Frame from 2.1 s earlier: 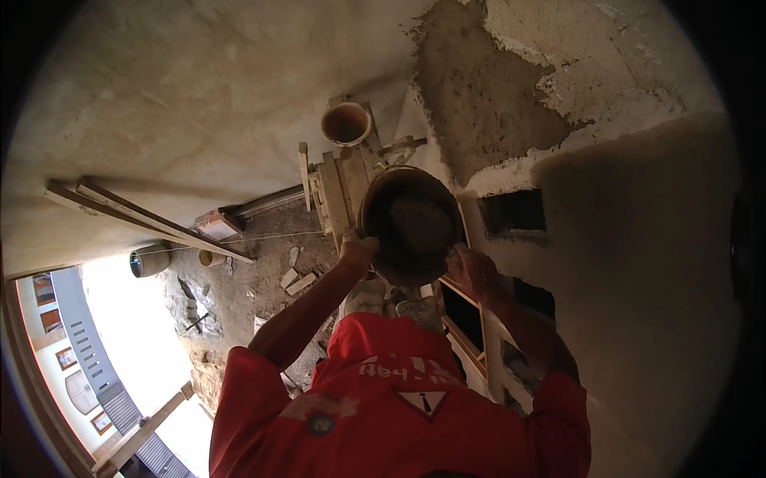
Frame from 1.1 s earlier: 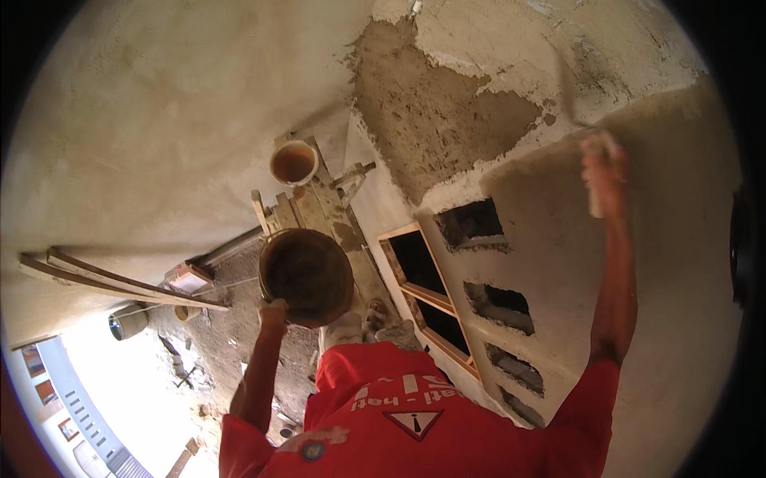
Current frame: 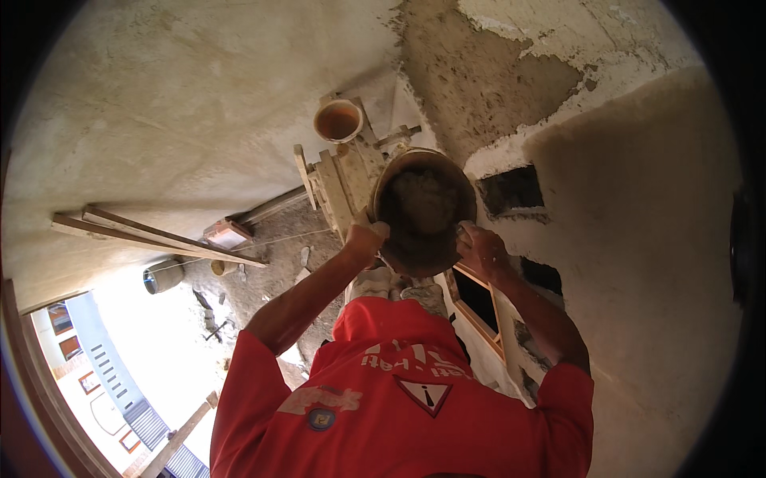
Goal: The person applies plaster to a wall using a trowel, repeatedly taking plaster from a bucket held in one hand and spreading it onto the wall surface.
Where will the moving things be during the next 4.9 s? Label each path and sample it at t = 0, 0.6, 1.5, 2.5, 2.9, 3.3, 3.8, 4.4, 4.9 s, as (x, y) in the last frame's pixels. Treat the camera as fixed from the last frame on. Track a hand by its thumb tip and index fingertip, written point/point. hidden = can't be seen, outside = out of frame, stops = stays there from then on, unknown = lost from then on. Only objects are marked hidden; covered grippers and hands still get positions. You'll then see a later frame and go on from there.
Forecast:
dark plaster bucket: (424, 213) (377, 219) (376, 216) (414, 206) (388, 222) (363, 219) (394, 215) (429, 209) (408, 205)
wooden-handled metal trowel: (433, 210) (383, 160) (456, 188) (429, 214) (402, 160) (573, 84) (475, 188) (436, 217) (423, 205)
left hand: (384, 230)/(385, 216) (347, 236)/(341, 227) (344, 235)/(343, 229) (375, 226)/(374, 218) (353, 230)/(349, 219) (334, 241)/(329, 234) (359, 231)/(361, 219) (389, 225)/(390, 207) (366, 226)/(366, 216)
right hand: (458, 244)/(464, 225) (441, 193)/(440, 160) (495, 209)/(490, 189) (458, 241)/(458, 226) (463, 200)/(459, 161) (592, 111)/(594, 99) (518, 215)/(512, 190) (450, 243)/(450, 225) (449, 237)/(453, 217)

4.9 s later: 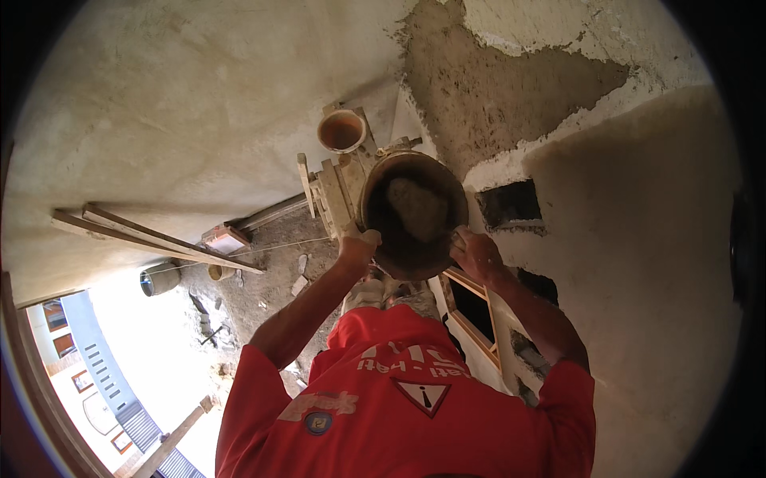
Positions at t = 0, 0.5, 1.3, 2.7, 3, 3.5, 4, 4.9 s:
dark plaster bucket: (414, 216) (378, 218) (393, 225) (434, 225) (451, 225) (442, 217) (375, 215) (378, 217)
wooden-handled metal trowel: (429, 216) (419, 119) (551, 175) (480, 234) (464, 248) (454, 220) (399, 161) (461, 178)
left hand: (373, 235)/(373, 225) (345, 241)/(340, 230) (362, 243)/(360, 235) (393, 232)/(392, 218) (407, 237)/(405, 218) (400, 234)/(400, 212) (341, 239)/(340, 224) (347, 239)/(344, 227)
right hand: (452, 248)/(456, 229) (493, 182)/(494, 139) (572, 207)/(569, 197) (500, 256)/(506, 253) (471, 259)/(476, 254) (476, 244)/(483, 229) (455, 200)/(457, 171) (504, 203)/(500, 185)

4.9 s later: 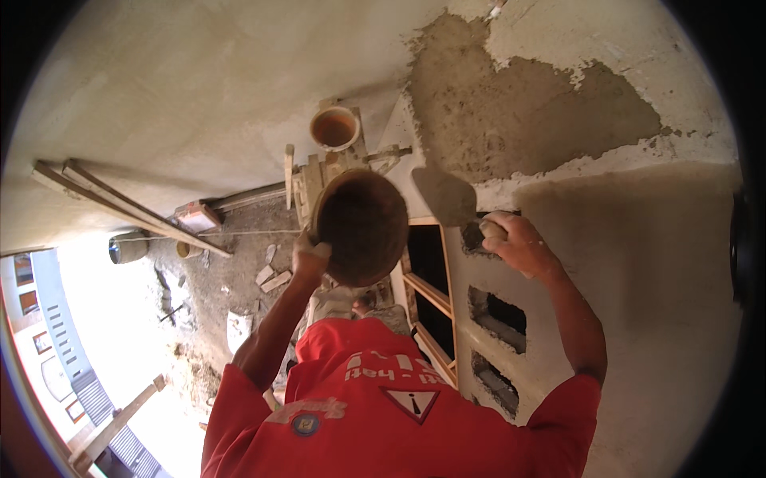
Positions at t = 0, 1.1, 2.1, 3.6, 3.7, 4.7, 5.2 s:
dark plaster bucket: (360, 227) (432, 240) (332, 158) (424, 164) (425, 164) (376, 119) (312, 144)
wooden-handled metal trowel: (455, 203) (437, 263) (365, 69) (450, 196) (441, 200) (407, 113) (445, 38)
left hand: (326, 245)/(324, 232) (390, 253)/(387, 227) (299, 181)/(297, 168) (386, 161)/(383, 144) (387, 161)/(384, 144) (341, 135)/(340, 122) (281, 164)/(280, 153)
right hand: (494, 236)/(492, 216) (443, 279)/(450, 267) (427, 98)/(424, 79) (455, 215)/(458, 213) (449, 217)/(452, 216) (435, 144)/(444, 126) (468, 50)/(473, 57)

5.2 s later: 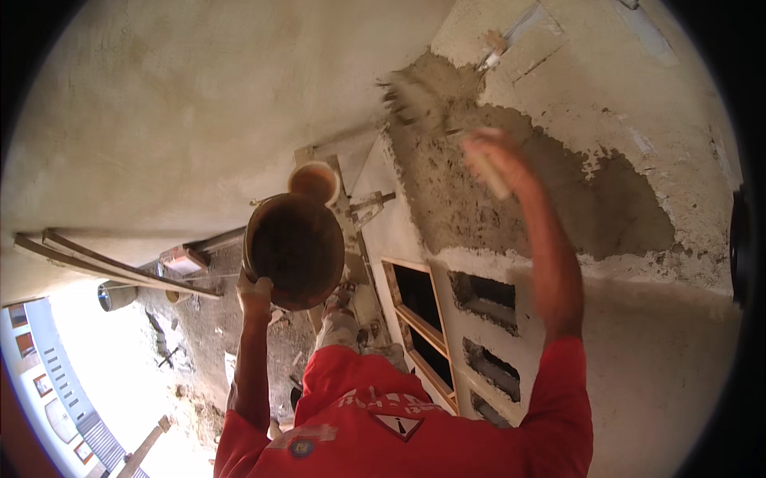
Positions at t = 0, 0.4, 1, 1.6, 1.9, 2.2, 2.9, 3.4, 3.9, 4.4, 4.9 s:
dark plaster bucket: (294, 251) (319, 256) (417, 255) (435, 274) (425, 264) (414, 256) (345, 252) (345, 274) (413, 288) (433, 301) (443, 290)
wooden-handled metal trowel: (437, 119) (547, 171) (436, 266) (436, 292) (415, 285) (421, 265) (395, 239) (634, 157) (448, 274) (479, 296) (435, 306)
left hand: (266, 282)/(262, 264) (289, 279)/(286, 261) (370, 266)/(374, 233) (396, 286)/(397, 241) (381, 282)/(381, 239) (367, 277)/(369, 245) (306, 273)/(303, 246) (311, 304)/(305, 279) (367, 309)/(367, 278) (394, 312)/(389, 277) (403, 308)/(401, 261)
right hand: (467, 141)/(469, 140) (542, 187)/(540, 176) (451, 298)/(445, 280) (441, 308)/(444, 299) (417, 305)/(422, 286) (443, 298)/(451, 281) (489, 314)/(494, 245) (644, 200)/(650, 183) (466, 293)/(459, 278) (494, 310)/(490, 296) (433, 318)/(438, 299)

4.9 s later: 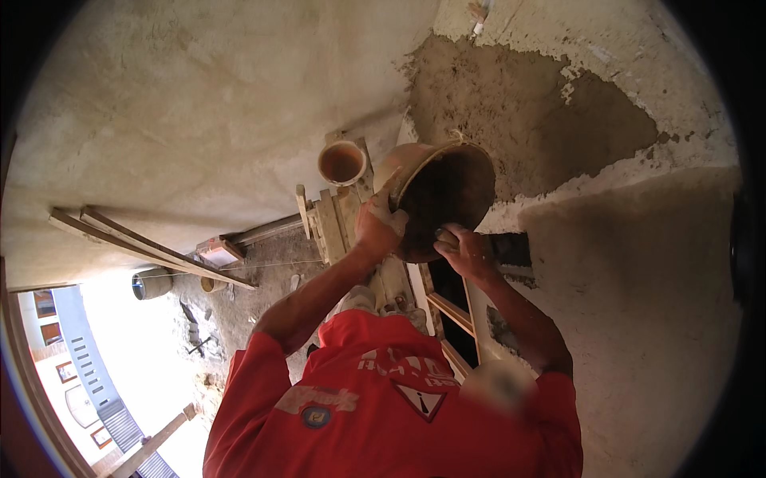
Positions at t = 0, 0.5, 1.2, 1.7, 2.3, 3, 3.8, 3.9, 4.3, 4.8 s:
dark plaster bucket: (438, 200) (432, 172) (332, 163) (333, 179) (414, 156) (434, 167) (425, 159) (411, 156) (358, 173) (384, 203)
wooden-handled metal trowel: (440, 233) (436, 192) (344, 65) (566, 38) (443, 154) (449, 203) (435, 174) (432, 164) (396, 95) (643, 149)
left hand: (401, 215)/(399, 174) (381, 188)/(380, 159) (301, 194)/(298, 177) (304, 204)/(302, 187) (369, 163)/(372, 135) (393, 167)/(395, 133) (378, 172)/(379, 145) (366, 175)/(366, 150) (322, 190)/(321, 171) (344, 226)/(342, 205)
right hand: (438, 244)/(444, 227) (460, 222)/(470, 211) (418, 91)/(416, 66) (580, 64)/(592, 60) (458, 171)/(453, 154) (458, 217)/(460, 203) (458, 206)/(468, 196) (458, 203)/(467, 186) (490, 158)/(477, 113) (640, 173)/(646, 154)

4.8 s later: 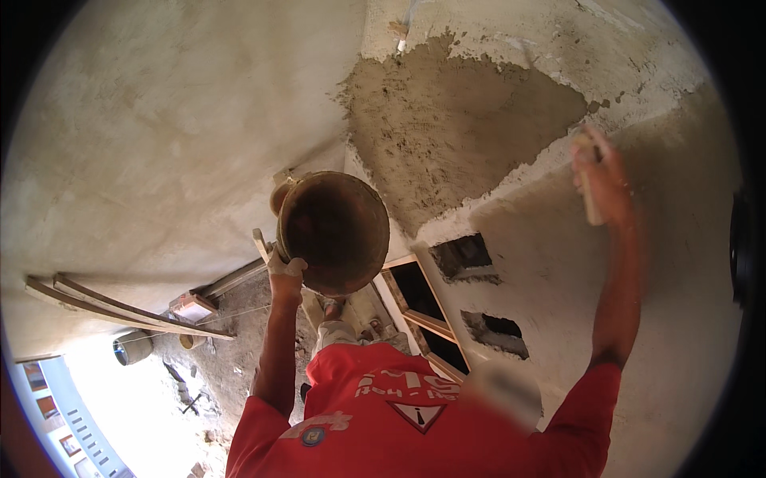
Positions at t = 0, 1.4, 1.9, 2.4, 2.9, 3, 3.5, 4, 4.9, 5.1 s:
dark plaster bucket: (334, 233) (333, 241) (303, 252) (309, 248) (300, 257) (291, 269) (282, 254) (338, 208) (382, 222) (379, 201)
wooden-handled metal trowel: (574, 125) (433, 126) (471, 129) (521, 150) (234, 183) (200, 209) (512, 52) (365, 225) (408, 204) (397, 225)
left hand: (300, 262)/(295, 242) (302, 273)/(295, 253) (274, 283)/(270, 264) (281, 278)/(277, 259) (276, 287)/(270, 268) (269, 288)/(261, 272) (263, 285)/(257, 269) (309, 246)/(304, 220) (340, 229)/(341, 204) (339, 218)/(334, 185)
right hand: (575, 149)/(580, 129) (448, 152)/(453, 141) (481, 159)/(486, 151) (540, 198)/(551, 177) (344, 188)/(313, 134) (324, 205)/(284, 151) (533, 92)/(532, 84) (406, 258)/(396, 242) (433, 223)/(427, 204) (418, 246)/(413, 230)

